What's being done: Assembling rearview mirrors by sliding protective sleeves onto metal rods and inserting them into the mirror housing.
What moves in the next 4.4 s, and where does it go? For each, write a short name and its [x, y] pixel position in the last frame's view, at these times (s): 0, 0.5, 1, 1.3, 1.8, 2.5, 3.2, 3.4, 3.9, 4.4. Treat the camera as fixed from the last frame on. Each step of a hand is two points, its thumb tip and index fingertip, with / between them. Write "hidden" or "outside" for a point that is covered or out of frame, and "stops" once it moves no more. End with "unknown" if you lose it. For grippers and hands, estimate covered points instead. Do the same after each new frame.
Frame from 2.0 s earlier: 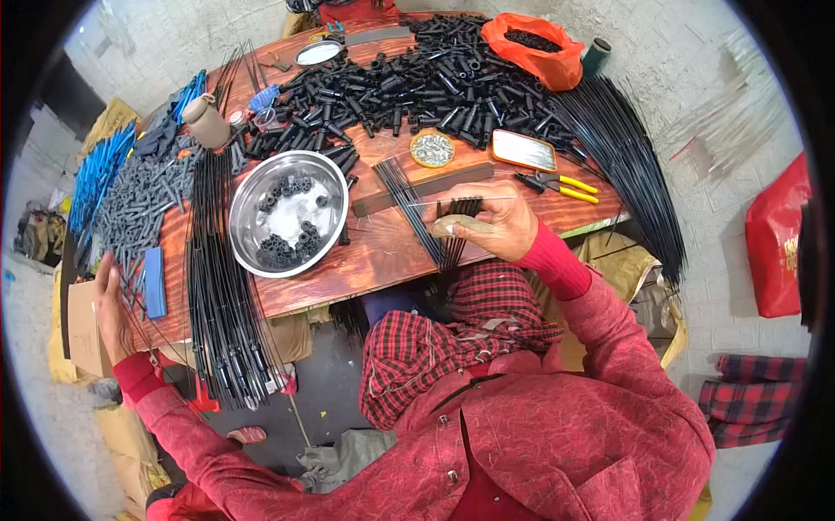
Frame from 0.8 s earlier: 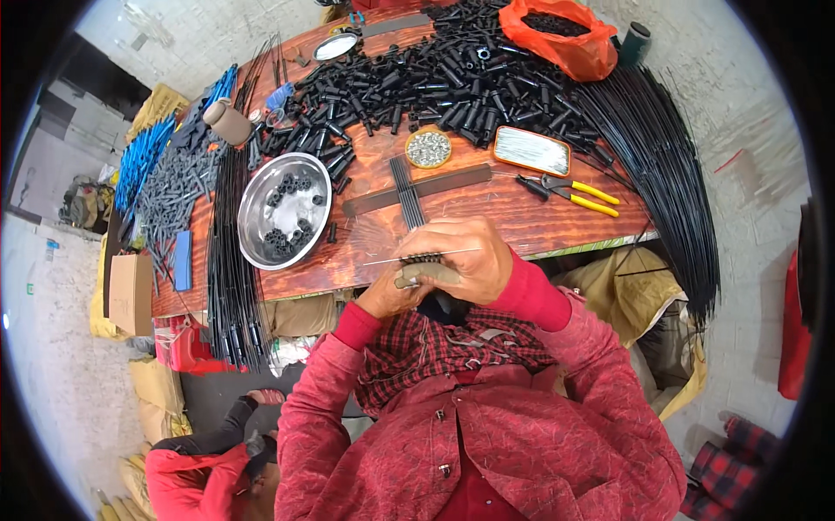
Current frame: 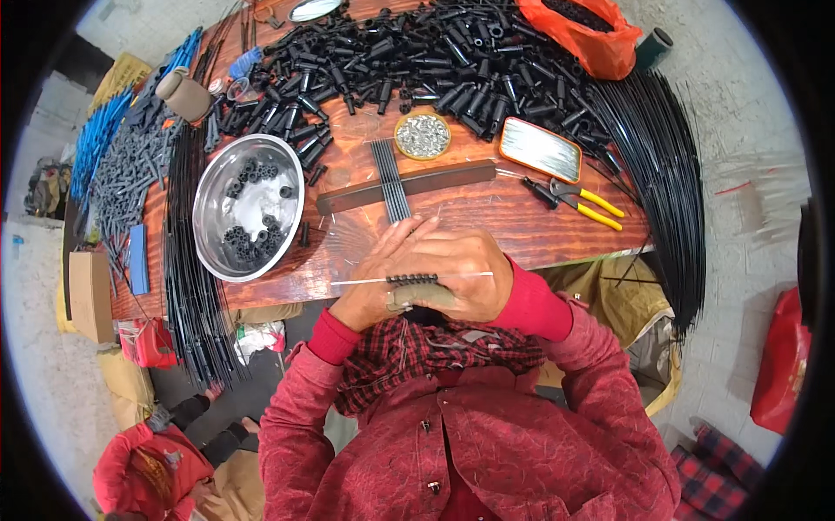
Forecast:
bundle of black metal ribs strung on wire: [407, 260] [404, 281] [385, 269] [381, 267] [382, 260] [383, 250] [382, 244] [382, 239] [381, 248] [378, 246]
single black hinged metal rib: hidden hidden hidden hidden hidden [746, 178] [465, 224] [462, 240] [435, 268] [438, 284]
right hand: [406, 300]/[393, 274] [446, 307]/[438, 276] [644, 200]/[649, 198] [650, 198]/[651, 198] [662, 185]/[665, 182] [759, 148]/[739, 124] [463, 234]/[451, 226] [458, 258]/[454, 247] [436, 288]/[429, 279] [435, 308]/[433, 292]

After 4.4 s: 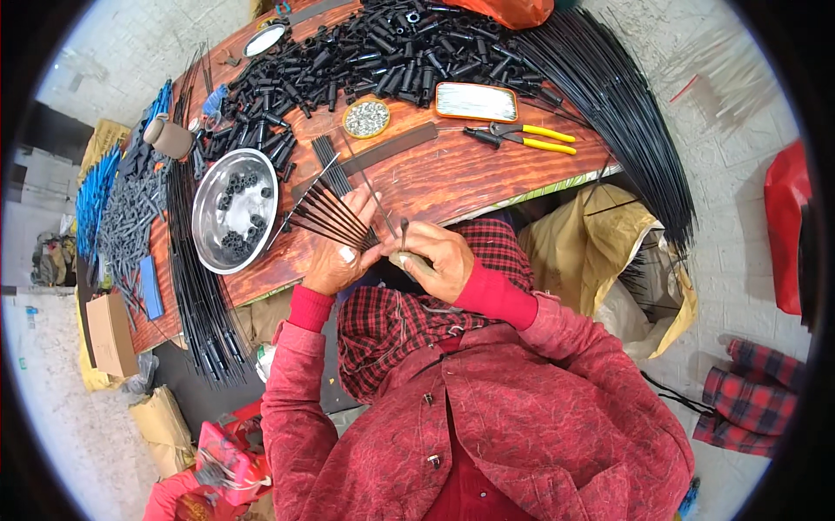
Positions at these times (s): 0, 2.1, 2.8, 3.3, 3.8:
bundle of black metal ribs strung on wire: [344, 221] [345, 199] [350, 218] stops
single black hinged metal rib: [397, 237] [365, 199] [363, 198] [377, 194] [374, 193]
left hand: [385, 246]/[376, 196] [396, 251]/[384, 218] [304, 189]/[308, 163] unknown
right hand: [399, 261]/[394, 246] [360, 223]/[355, 211] [364, 218]/[353, 200] [376, 204]/[365, 193] [375, 204]/[366, 194]

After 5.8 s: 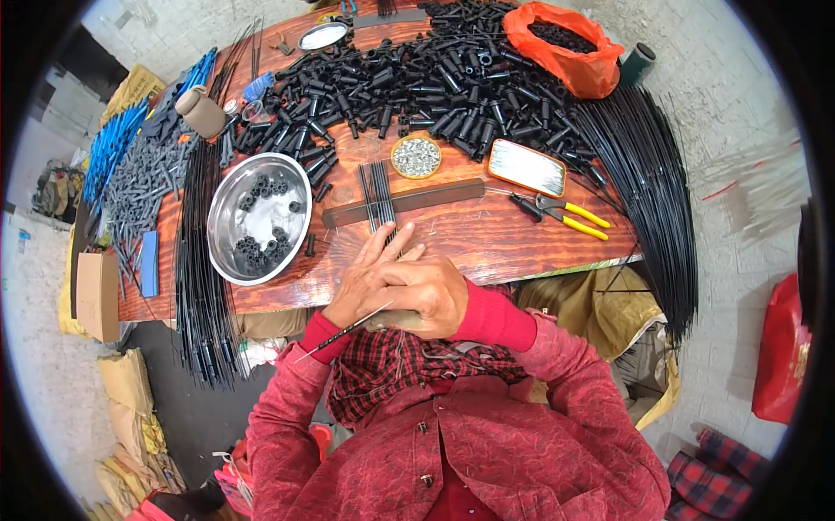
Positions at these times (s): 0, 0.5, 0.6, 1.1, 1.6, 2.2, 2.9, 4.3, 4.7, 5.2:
bundle of black metal ribs strung on wire: [384, 267] [389, 267] [390, 265] [383, 290] [386, 294] stops
left hand: [411, 289]/[424, 248] [409, 290]/[421, 250] [408, 292]/[420, 249] [406, 305]/[413, 248] [411, 308]/[411, 247] [414, 307]/[411, 246] [413, 303]/[409, 241] [411, 304]/[405, 245] [405, 306]/[401, 247] [401, 291]/[404, 246]
right hand: [381, 322]/[368, 307] [384, 318]/[367, 297] [393, 317]/[370, 294] [415, 180]/[410, 170] [386, 162]/[379, 155] [425, 153]/[415, 145] [414, 161]/[409, 154] [411, 160]/[403, 156] [404, 161]/[397, 157] [401, 159]/[393, 155]

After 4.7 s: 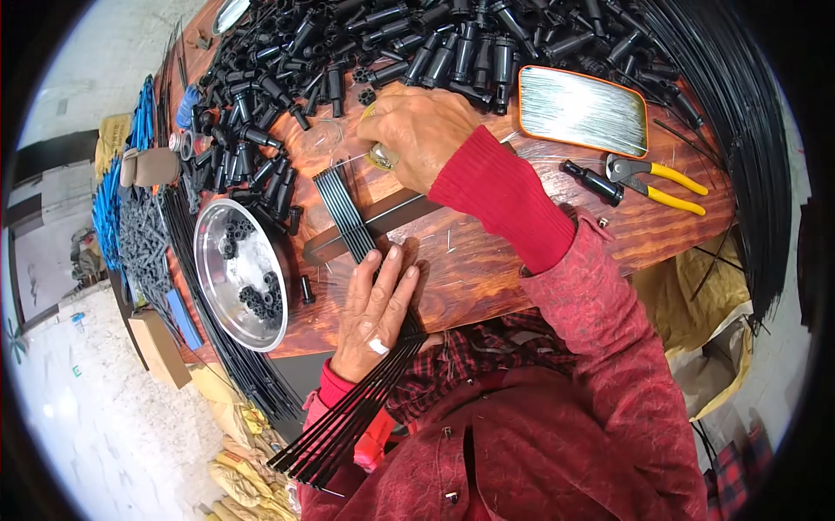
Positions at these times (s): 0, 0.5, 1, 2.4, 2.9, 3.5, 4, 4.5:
left hand: [434, 330]/[412, 266] [425, 317]/[415, 266] [437, 329]/[417, 266] [418, 312]/[417, 265] [436, 328]/[418, 266] stops
right hand: [380, 143]/[368, 140] [373, 144]/[358, 141] [377, 144]/[355, 141] [384, 147]/[354, 144] [374, 148]/[347, 149] [363, 153]/[341, 150] [363, 153]/[346, 142] [410, 340]/[364, 331]

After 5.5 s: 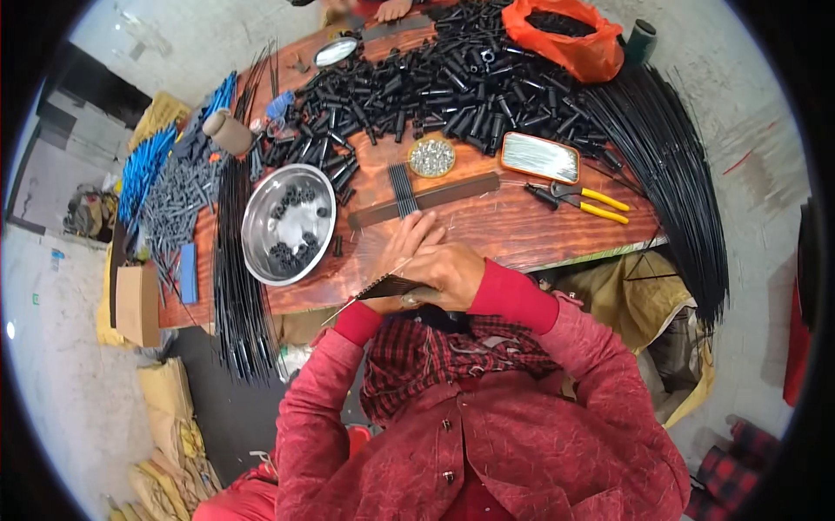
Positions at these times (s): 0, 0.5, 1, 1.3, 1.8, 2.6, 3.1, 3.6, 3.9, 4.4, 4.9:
bundle of black metal ribs strung on wire: [398, 276] [406, 274] [412, 288] [426, 285] [427, 273] [428, 279] [427, 281] [429, 278] [441, 335] stops
left hand: [438, 290]/[442, 236] [445, 293]/[443, 240] [436, 279]/[440, 242] [440, 281]/[439, 233] [450, 298]/[436, 236] [450, 296]/[437, 234] [445, 297]/[436, 234] [447, 292]/[437, 234] [457, 320]/[442, 268] [456, 321]/[443, 270] unknown
right hand: [411, 301]/[402, 281] [418, 301]/[407, 281] [420, 311]/[404, 287] [445, 301]/[425, 275] [529, 167]/[524, 151] [539, 157]/[540, 153] [542, 152]/[540, 147] [550, 148]/[551, 144] [559, 153]/[556, 148] [541, 161]/[538, 156] [444, 194]/[426, 189]

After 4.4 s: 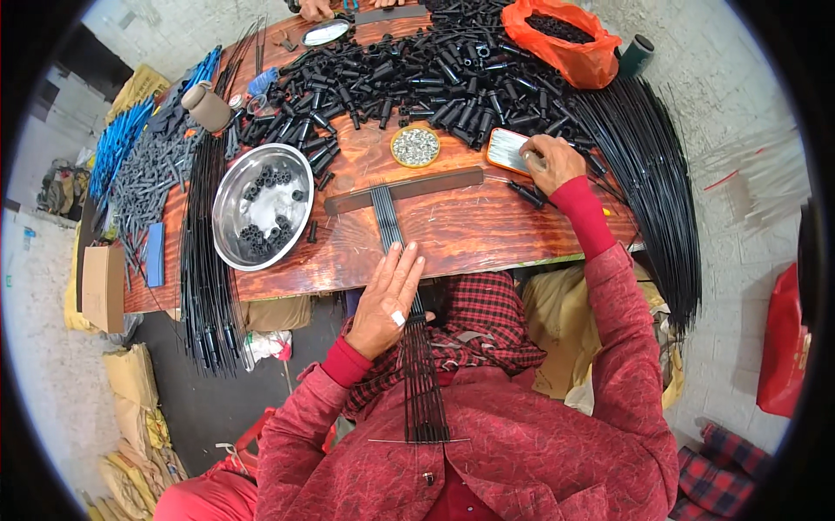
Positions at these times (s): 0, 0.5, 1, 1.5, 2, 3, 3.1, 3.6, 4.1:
thin silver wire: hidden [401, 182] [393, 184] [389, 185] [385, 188] [380, 188] [380, 189] [378, 190] hidden
right hand: [529, 155]/[526, 151] [427, 179]/[409, 172] [415, 177]/[399, 176] [411, 177]/[394, 175] [403, 177]/[392, 174] [403, 175]/[391, 175] [403, 175]/[391, 175] [408, 177]/[396, 166] [415, 193]/[404, 187]

